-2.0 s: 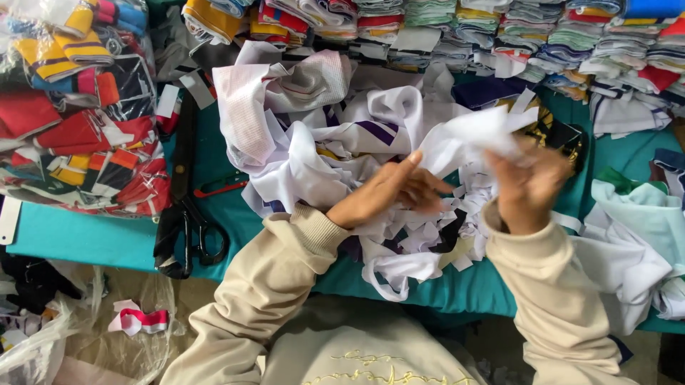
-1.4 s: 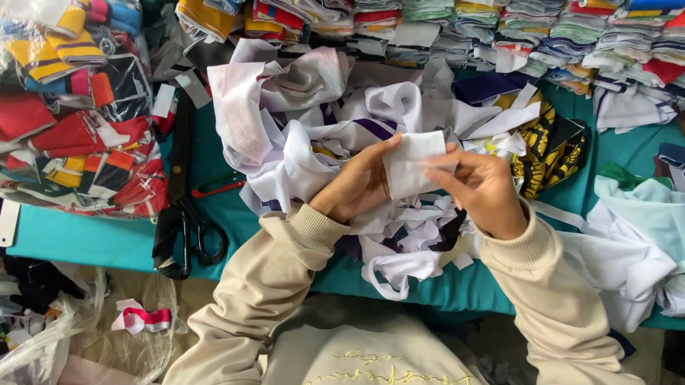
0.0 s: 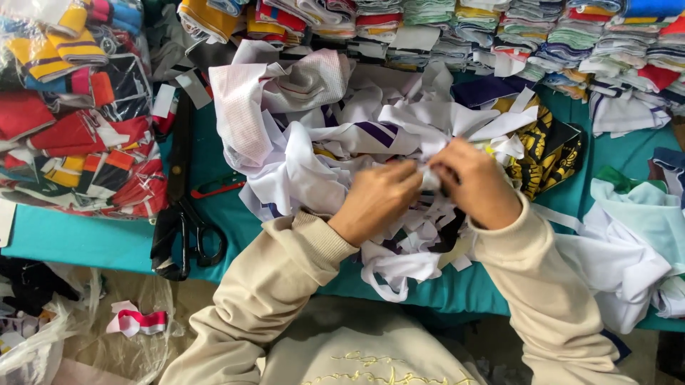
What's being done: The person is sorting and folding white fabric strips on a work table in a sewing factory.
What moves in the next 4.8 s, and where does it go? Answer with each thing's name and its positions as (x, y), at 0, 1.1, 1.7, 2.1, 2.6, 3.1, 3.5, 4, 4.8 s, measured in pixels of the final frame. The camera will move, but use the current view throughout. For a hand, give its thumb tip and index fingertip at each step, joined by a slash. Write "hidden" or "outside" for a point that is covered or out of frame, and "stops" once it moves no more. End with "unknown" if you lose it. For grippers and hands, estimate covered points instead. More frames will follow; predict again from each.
long white fabric strip: (430, 166) (488, 103) (442, 127) (431, 136) (427, 157) (407, 171) (419, 149) (408, 144) (410, 154)
left hand: (420, 192)/(421, 185) (412, 180)/(407, 168) (408, 152)/(404, 157) (395, 142)/(398, 150) (399, 144)/(413, 161) (397, 144)/(408, 149) (408, 150)/(422, 144) (393, 140)/(407, 131) (398, 146)/(410, 131)
right hand: (433, 164)/(433, 164) (516, 111)/(534, 86) (430, 172)/(435, 169) (401, 185)/(396, 179) (430, 191)/(404, 180) (406, 217)/(391, 201) (420, 167)/(429, 154) (431, 166)/(446, 145) (416, 186)/(407, 182)

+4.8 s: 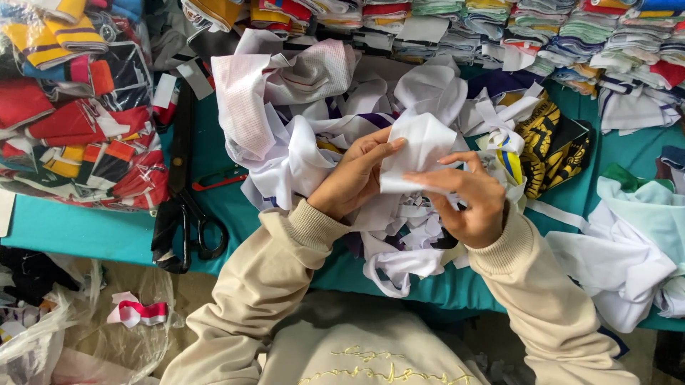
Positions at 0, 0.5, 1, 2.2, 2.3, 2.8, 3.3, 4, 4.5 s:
long white fabric strip: (417, 150) (426, 143) (418, 143) (432, 140) (430, 140) (421, 138) (414, 158) (427, 140) (421, 138)
left hand: (405, 142)/(417, 127) (412, 146)/(426, 125) (402, 137)/(409, 121) (422, 157)/(428, 123) (416, 151)/(426, 123) (403, 140)/(410, 120) (409, 147)/(419, 122) (418, 153)/(423, 124) (406, 143)/(413, 117)
right hand: (423, 184)/(415, 179) (432, 161)/(441, 143) (426, 172)/(443, 150) (440, 158)/(436, 144) (435, 157)/(438, 140) (424, 175)/(416, 163) (416, 201)/(399, 200) (435, 162)/(442, 145) (414, 179)/(406, 173)

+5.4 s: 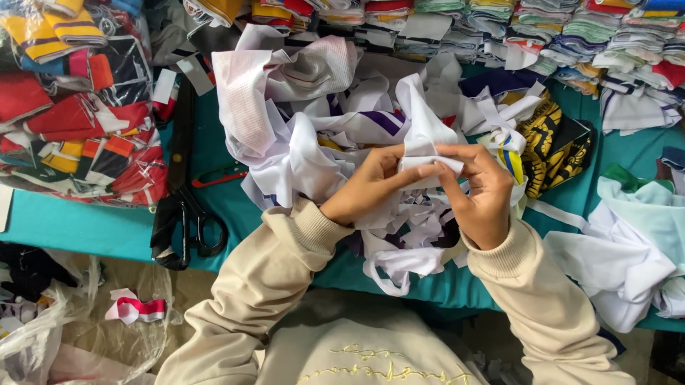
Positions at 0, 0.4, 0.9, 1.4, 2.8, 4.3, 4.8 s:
long white fabric strip: (428, 148) (446, 176) (440, 140) (380, 102) (409, 147) (411, 150) (420, 156)
left hand: (427, 164)/(441, 148) (435, 202)/(449, 204) (403, 159)/(416, 155) (351, 119)/(352, 101) (403, 136)/(416, 137) (412, 148)/(423, 155) (418, 143)/(430, 150)
right hand: (439, 160)/(439, 147) (477, 147)/(454, 164) (529, 115)/(539, 101) (502, 129)/(514, 95) (430, 173)/(416, 171) (433, 175)/(415, 178) (443, 161)/(438, 146)

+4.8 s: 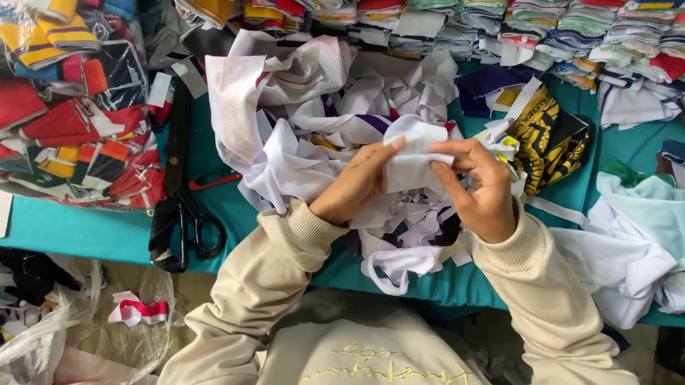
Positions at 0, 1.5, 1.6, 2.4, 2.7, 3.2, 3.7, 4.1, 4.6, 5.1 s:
long white fabric strip: (415, 157) (417, 161) (420, 159) (400, 122) (402, 140) (415, 153) (410, 157) (426, 149) (411, 145) (408, 147)
left hand: (412, 144)/(425, 151) (396, 137)/(402, 158) (403, 134)/(403, 151) (335, 125)/(357, 112) (389, 141)/(399, 131) (404, 151)/(413, 156) (400, 140)/(414, 146) (428, 167)/(437, 157) (408, 138)/(416, 142) (411, 142)/(418, 143)
right hand: (438, 162)/(432, 147) (439, 164)/(431, 150) (439, 161)/(433, 145) (571, 166)/(521, 144) (524, 128)/(496, 108) (430, 174)/(412, 177) (430, 177)/(415, 180) (446, 158)/(445, 143) (411, 176)/(456, 115) (407, 176)/(423, 136)

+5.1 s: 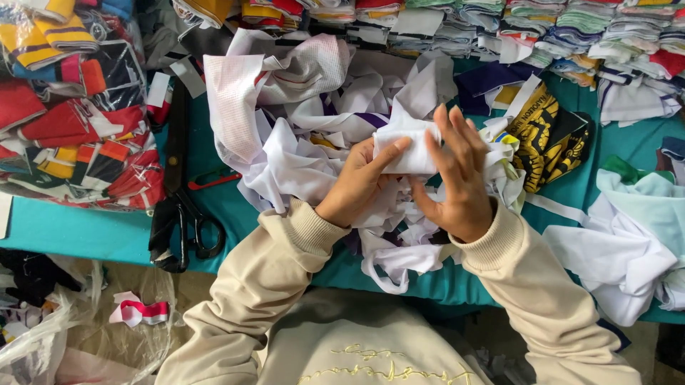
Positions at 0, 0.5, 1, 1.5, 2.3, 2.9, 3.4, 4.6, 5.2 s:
long white fabric strip: (407, 147) (412, 158) (423, 153) (410, 148) (407, 156) (428, 149) (408, 147) (420, 149) (409, 166)
left hand: (410, 141)/(417, 142) (403, 144)/(418, 147) (400, 141)/(420, 145) (407, 143)/(418, 146) (398, 140)/(413, 143) (423, 161)/(434, 157) (400, 144)/(414, 140) (421, 160)/(429, 149) (397, 154)/(411, 142)
right hand: (406, 175)/(421, 135) (424, 172)/(410, 169) (441, 155)/(440, 137) (416, 169)/(407, 160) (418, 179)/(402, 180) (433, 159)/(427, 147) (416, 169)/(400, 153) (430, 160)/(447, 135) (403, 197)/(407, 163)

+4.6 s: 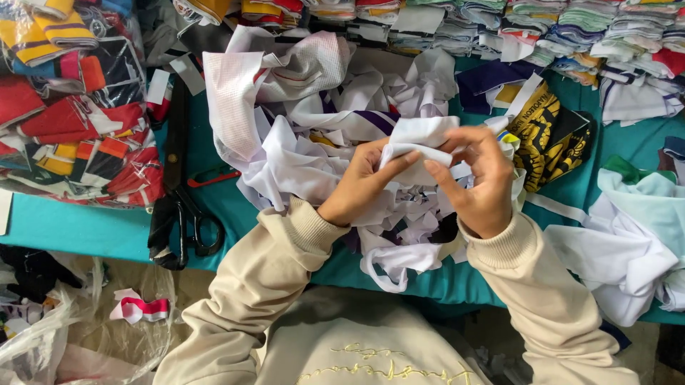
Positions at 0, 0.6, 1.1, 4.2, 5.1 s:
long white fabric strip: (418, 148) (407, 165) (436, 159) hidden hidden
left hand: (420, 159)/(428, 148) (396, 153)/(410, 141) (427, 175)/(424, 170) (391, 131)/(406, 124) (401, 141)/(386, 145)
right hand: (429, 159)/(446, 133) (402, 196)/(405, 162) (449, 156)/(453, 142) unknown

